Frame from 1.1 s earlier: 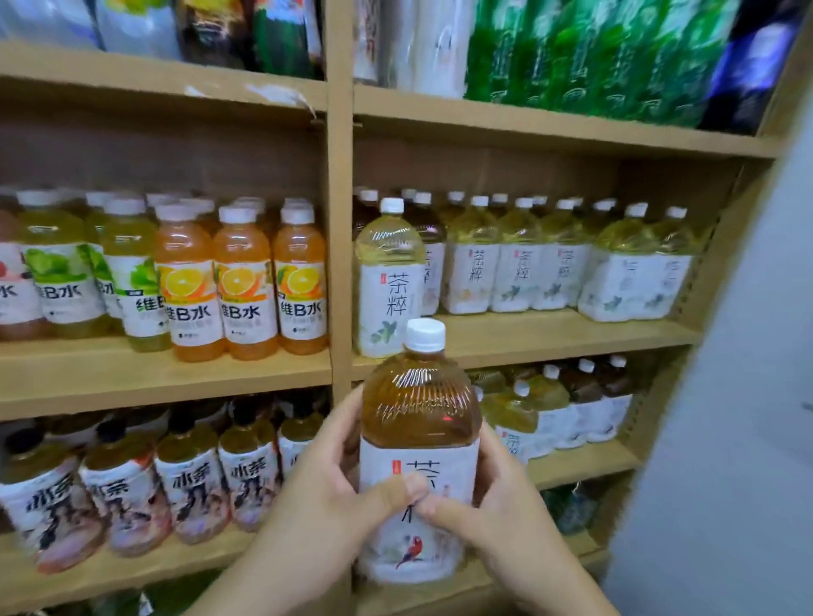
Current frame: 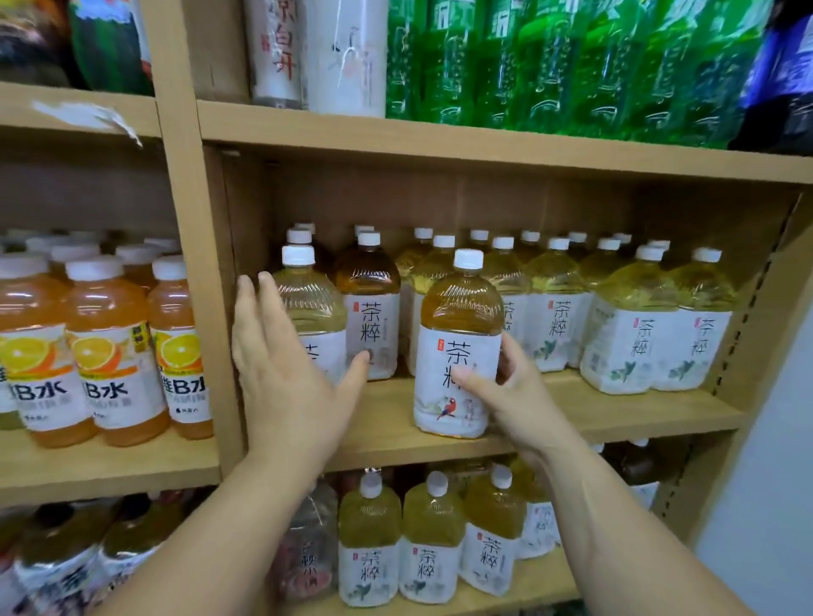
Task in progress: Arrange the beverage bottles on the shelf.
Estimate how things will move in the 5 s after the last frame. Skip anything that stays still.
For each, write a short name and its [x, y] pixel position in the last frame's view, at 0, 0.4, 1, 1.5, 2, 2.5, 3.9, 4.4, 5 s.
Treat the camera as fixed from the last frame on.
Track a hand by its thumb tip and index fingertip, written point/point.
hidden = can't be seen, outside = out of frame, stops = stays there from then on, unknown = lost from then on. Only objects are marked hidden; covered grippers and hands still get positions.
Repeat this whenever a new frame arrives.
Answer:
amber tea bottle with red parrot label: [459, 349] [457, 349] [377, 334] [369, 332] [362, 330] stops
pale green tea bottle with leaf label: [309, 320] [309, 340] [282, 359] [379, 367] [524, 342] [566, 326] [571, 321] stops
golden tea bottle with crane label: [492, 533] [492, 533] [492, 533] [492, 533] [492, 533] [492, 533] [490, 525] [523, 562] [543, 490]
left hand: [362, 352]/[257, 273] [368, 383]/[278, 350] [350, 415]/[260, 362] [448, 432]/[378, 371] [564, 395]/[518, 340] [569, 376]/[548, 329] [400, 564]/[373, 505] [426, 568]/[395, 514] [551, 508]/[525, 442]
right hand: [453, 373]/[467, 336] [460, 378]/[477, 340] [382, 364]/[403, 332] [432, 386]/[438, 344] [567, 364]/[571, 323] [595, 375]/[602, 372] [478, 532]/[507, 483] [510, 560]/[536, 511] [550, 494]/[563, 415]

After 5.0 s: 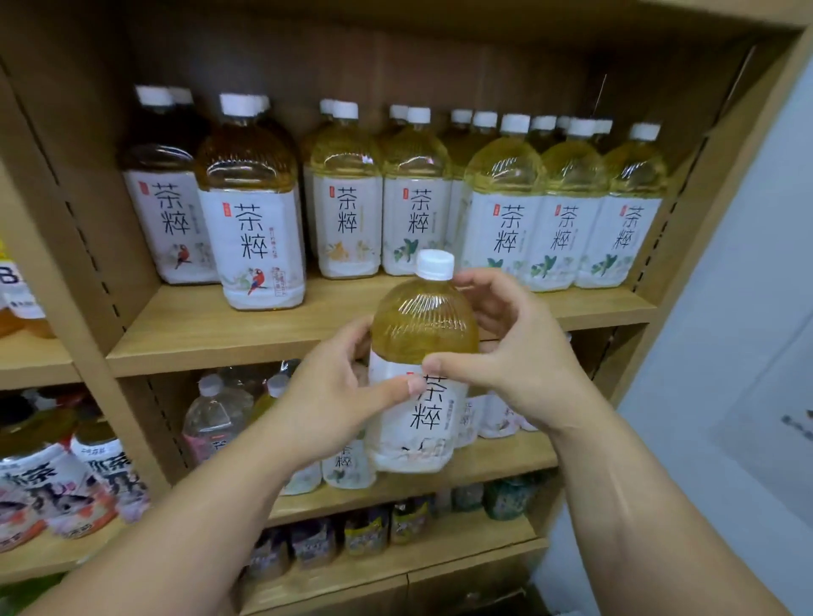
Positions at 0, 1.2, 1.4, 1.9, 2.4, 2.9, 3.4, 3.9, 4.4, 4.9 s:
golden tea bottle with crane label: [422, 368] [351, 200] stops
pale green tea bottle with leaf label: [347, 460] [347, 460] [347, 460] [344, 421] [394, 438] [458, 457] [473, 445] [464, 364] [462, 213] [447, 212]
pale green tea bottle with leaf label: [282, 419] [282, 419] [282, 419] [286, 424] [297, 425] [393, 407] [409, 396] stops
left hand: [423, 383]/[411, 322] [329, 282]/[320, 238] [285, 308]/[290, 282] [288, 418]/[261, 393] [312, 384]/[298, 371] [402, 369]/[390, 361] [416, 366]/[405, 346] [435, 371]/[429, 310] [444, 237]/[413, 161] [426, 239]/[399, 185]
right hand: [425, 371]/[448, 290] [355, 244]/[376, 203] [369, 262]/[402, 225] [325, 439]/[357, 398] [380, 446]/[413, 392] [440, 470]/[477, 411] [459, 462]/[491, 400] [448, 392]/[473, 290] [441, 237]/[475, 123] [444, 216]/[479, 121]

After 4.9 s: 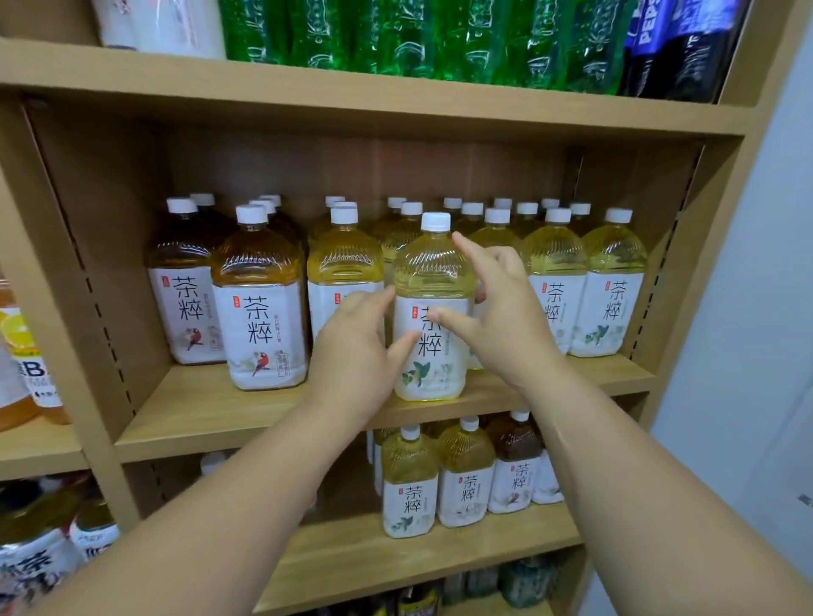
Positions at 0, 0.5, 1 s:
amber tea bottle with red parrot label: [259, 302] [259, 302] [276, 294]
pale green tea bottle with leaf label: [432, 311] [418, 295] [421, 292]
left hand: [417, 330]/[392, 282] [298, 359]/[212, 298] [333, 357]/[229, 288]
right hand: [433, 309]/[460, 228] [412, 365]/[421, 284] [413, 365]/[420, 292]

